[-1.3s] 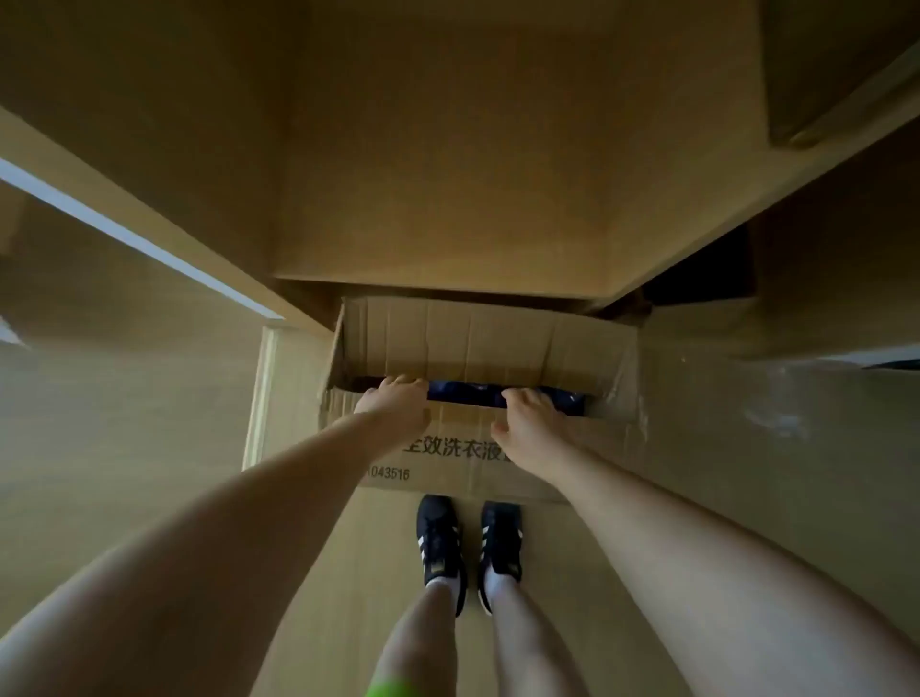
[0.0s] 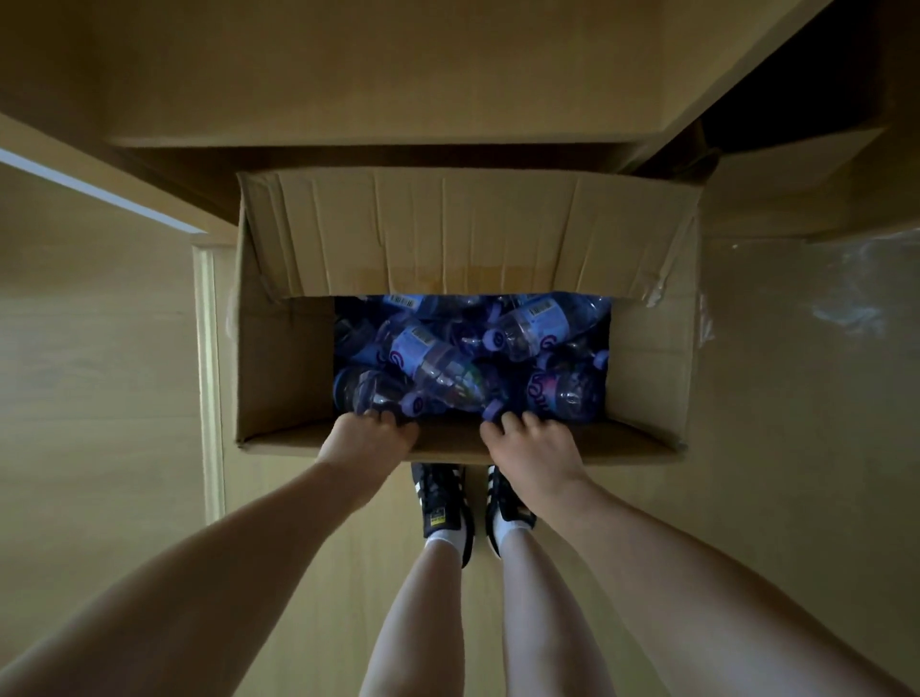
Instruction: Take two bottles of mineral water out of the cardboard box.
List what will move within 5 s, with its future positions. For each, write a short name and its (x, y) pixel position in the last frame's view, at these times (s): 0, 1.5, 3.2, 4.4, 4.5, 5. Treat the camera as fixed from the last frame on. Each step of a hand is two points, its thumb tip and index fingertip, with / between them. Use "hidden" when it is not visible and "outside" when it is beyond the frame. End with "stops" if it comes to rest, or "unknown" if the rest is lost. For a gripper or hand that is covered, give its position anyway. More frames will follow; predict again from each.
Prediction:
large cardboard box: (463, 316) (465, 326) (468, 317) (417, 321) (420, 321) (445, 326)
left hand: (386, 438)/(408, 411) (328, 232)/(304, 129) (262, 371)/(222, 365) (522, 375)/(526, 394) (519, 378)/(523, 398) (619, 317)/(620, 334)
right hand: (526, 478)/(507, 443) (565, 189)/(594, 104) (245, 301)/(213, 289) (606, 414)/(585, 374) unknown

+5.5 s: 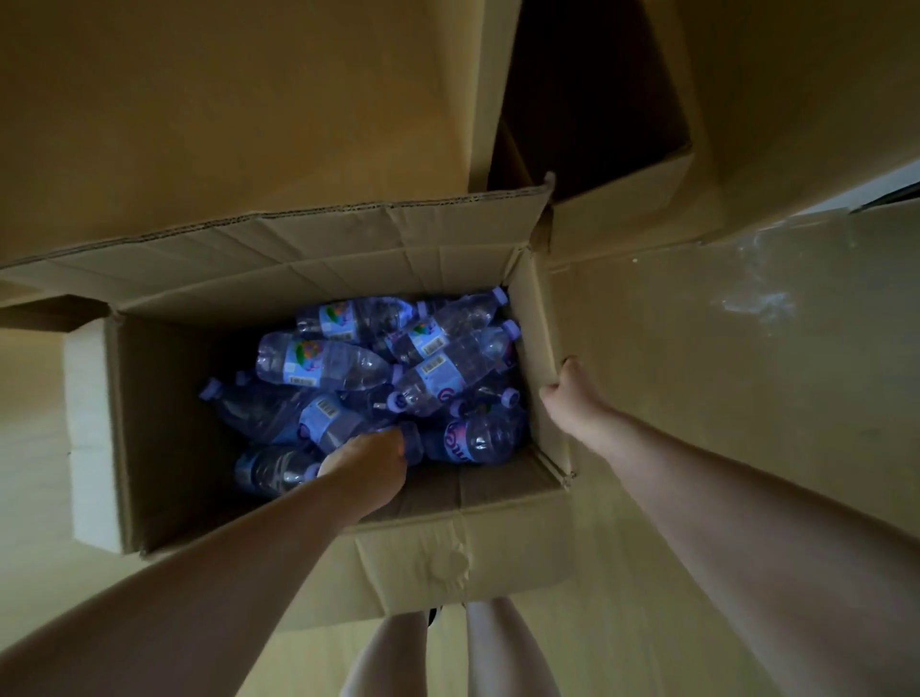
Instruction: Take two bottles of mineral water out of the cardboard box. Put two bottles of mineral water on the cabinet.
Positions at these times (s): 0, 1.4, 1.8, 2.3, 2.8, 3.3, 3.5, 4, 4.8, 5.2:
large cardboard box: (331, 402) (366, 393) (366, 393) (366, 393) (366, 393) (366, 393) (366, 393) (366, 393) hidden hidden
clear water bottle with blue cap: (342, 427) (375, 403) (334, 402) (335, 421) (334, 420) (263, 469) (181, 510) outside hidden hidden
clear water bottle with blue cap: (453, 369) (453, 369) (453, 369) (456, 368) (460, 372) (368, 459) (209, 522) hidden hidden hidden
left hand: (398, 448)/(397, 450) (338, 447)/(337, 401) (277, 379)/(304, 388) (310, 401)/(296, 405) (310, 395)/(299, 406) (180, 490)/(182, 493) outside unknown
right hand: (545, 385)/(563, 370) (277, 326)/(318, 354) (267, 389)/(275, 407) (415, 389)/(427, 391) (424, 358)/(419, 366) (328, 433)/(330, 475) outside/(197, 523) unknown

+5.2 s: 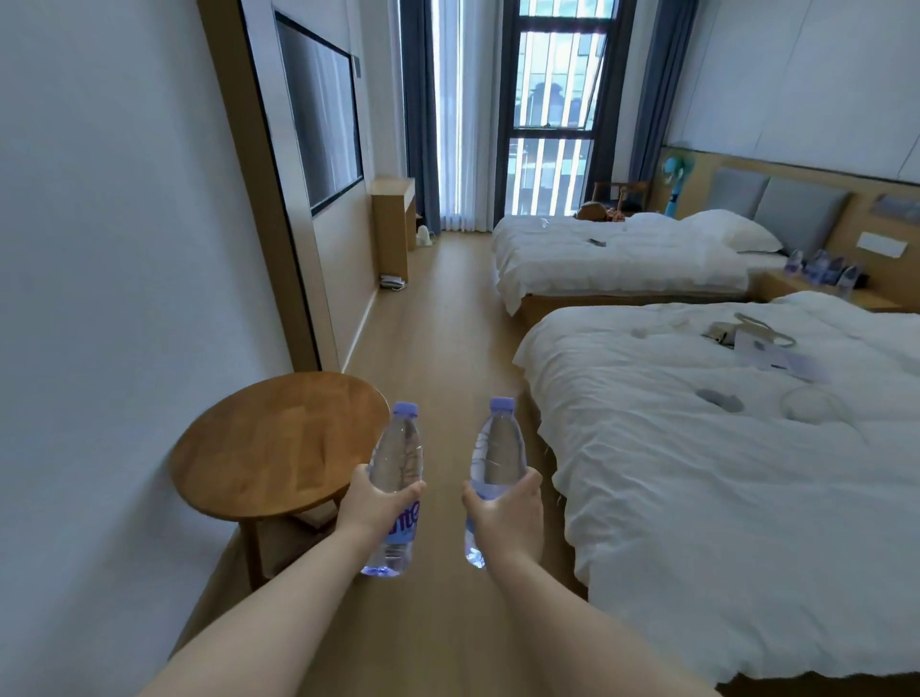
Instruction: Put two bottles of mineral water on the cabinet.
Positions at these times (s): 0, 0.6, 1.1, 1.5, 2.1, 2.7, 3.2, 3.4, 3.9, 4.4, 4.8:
clear water bottle with blue cap: (394, 492) (398, 343) (418, 301) (432, 263) (420, 228) (427, 211) (423, 199) (422, 191) (423, 184) (408, 176) (398, 172)
clear water bottle with blue cap: (496, 484) (452, 328) (458, 290) (461, 256) (444, 220) (447, 201) (438, 190) (437, 183) (433, 176) (420, 172) (407, 169)
left hand: (425, 483)/(391, 471) (417, 338)/(394, 338) (431, 297)/(414, 300) (443, 261)/(428, 263) (430, 223)/(415, 230) (434, 209)/(423, 211) (429, 197)/(420, 199) (428, 190)/(420, 193) (428, 183)/(420, 185) (413, 172)/(407, 179) (402, 169)/(400, 174)
right hand: (466, 481)/(518, 466) (435, 339)/(470, 335) (444, 301)/(471, 301) (449, 267)/(470, 268) (435, 227)/(453, 232) (440, 208)/(454, 210) (432, 196)/(443, 198) (431, 189)/(441, 191) (428, 181)/(435, 182) (415, 175)/(421, 177) (403, 172)/(407, 173)

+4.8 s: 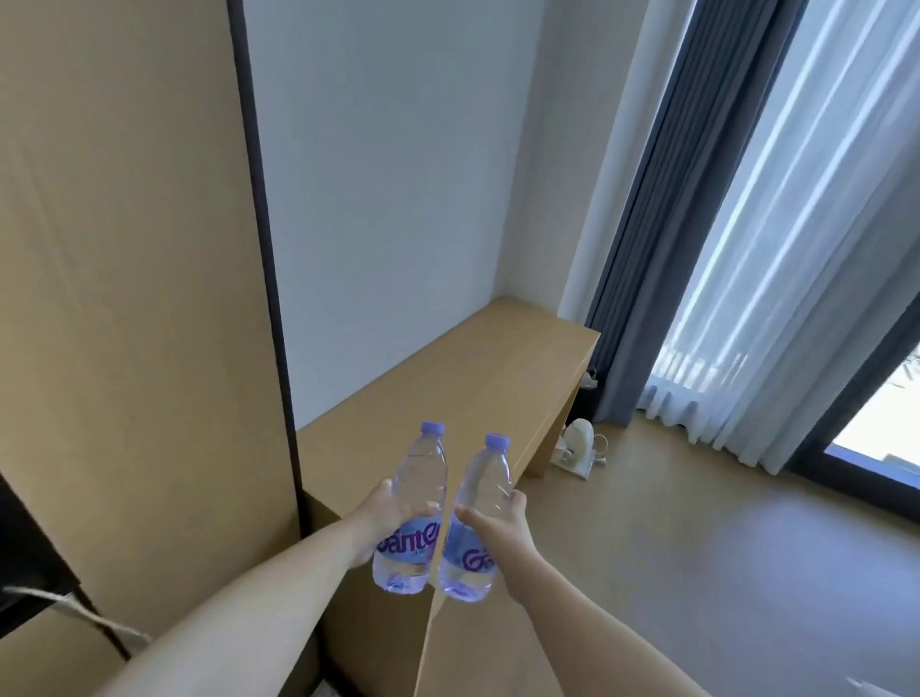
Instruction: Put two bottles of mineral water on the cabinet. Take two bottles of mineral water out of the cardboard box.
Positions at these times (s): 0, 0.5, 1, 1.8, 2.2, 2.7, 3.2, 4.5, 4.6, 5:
clear water bottle with blue cap: (413, 512) (412, 445) (371, 432) (322, 411) (306, 399) (306, 399) (308, 400) hidden hidden hidden
clear water bottle with blue cap: (477, 520) (462, 429) (411, 402) (355, 381) (338, 380) (335, 382) (338, 381) hidden hidden hidden
left hand: (444, 509)/(438, 498) (427, 450)/(398, 432) (379, 428)/(369, 431) (332, 415)/(322, 420) (318, 398)/(306, 401) (319, 407)/(315, 407) (336, 483)/(340, 484) unknown
right hand: (457, 506)/(493, 491) (445, 439)/(461, 422) (395, 420)/(405, 406) (350, 394)/(340, 376) (344, 397)/(328, 377) (345, 397)/(334, 382) (341, 470)/(349, 472) unknown

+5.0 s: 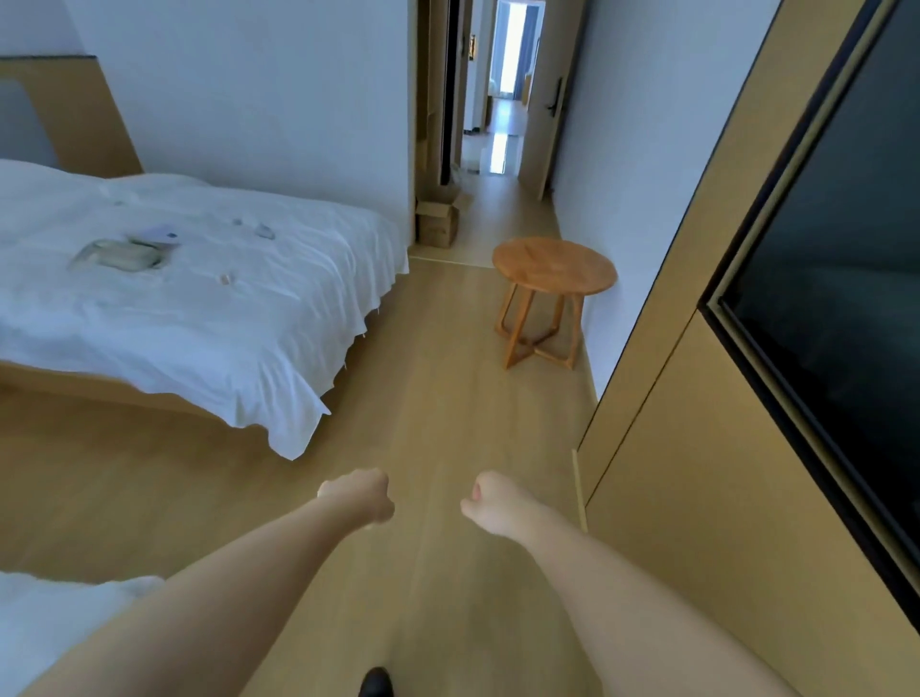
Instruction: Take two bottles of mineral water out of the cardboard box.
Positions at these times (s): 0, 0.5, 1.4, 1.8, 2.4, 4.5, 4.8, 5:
left hand: (374, 497)/(379, 497) (385, 309)/(384, 314) (421, 230)/(425, 230) (425, 188)/(427, 194) (430, 162)/(430, 168) unknown
right hand: (464, 501)/(478, 508) (445, 316)/(456, 324) (466, 216)/(471, 220) (457, 181)/(462, 185) (457, 156)/(462, 159) (452, 140)/(457, 135) (446, 158)/(448, 153) (444, 168)/(445, 167)

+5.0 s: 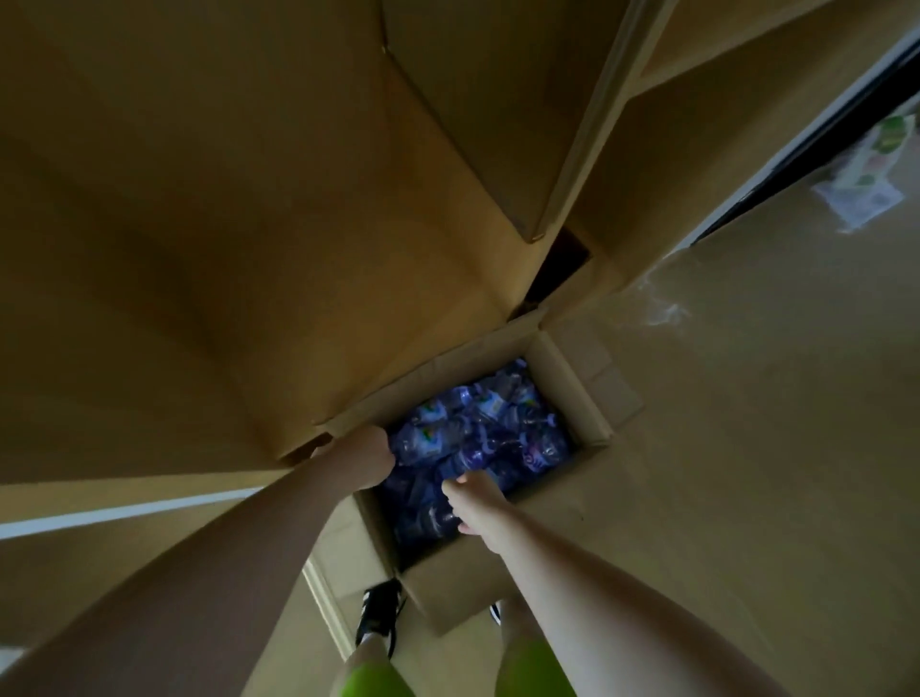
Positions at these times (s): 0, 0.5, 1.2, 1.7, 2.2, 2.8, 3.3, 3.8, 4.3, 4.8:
clear water bottle with blue cap: (431, 440) (431, 440) (439, 445) (442, 455) (435, 456) (428, 464) (430, 456) (423, 465) (422, 462) (404, 474)
clear water bottle with blue cap: (496, 401) (496, 401) (496, 401) (496, 401) (496, 401) (500, 395) (492, 415) (479, 411) (478, 423) (457, 450)
left hand: (386, 451)/(381, 463) (417, 467)/(416, 471) (405, 481)/(410, 479) (461, 459)/(441, 451) (457, 453)/(426, 452) (444, 462)/(418, 454) (447, 456)/(422, 446) (440, 463)/(418, 457) (443, 463)/(420, 461) (427, 469)/(401, 470)
right hand: (450, 489)/(450, 495) (443, 449)/(440, 453) (429, 432)/(434, 447) (443, 440)/(435, 453) (449, 410)/(451, 423) (482, 391)/(509, 402) (486, 412)/(490, 416) (477, 394)/(486, 404) (459, 403)/(482, 413) (440, 451)/(460, 436)

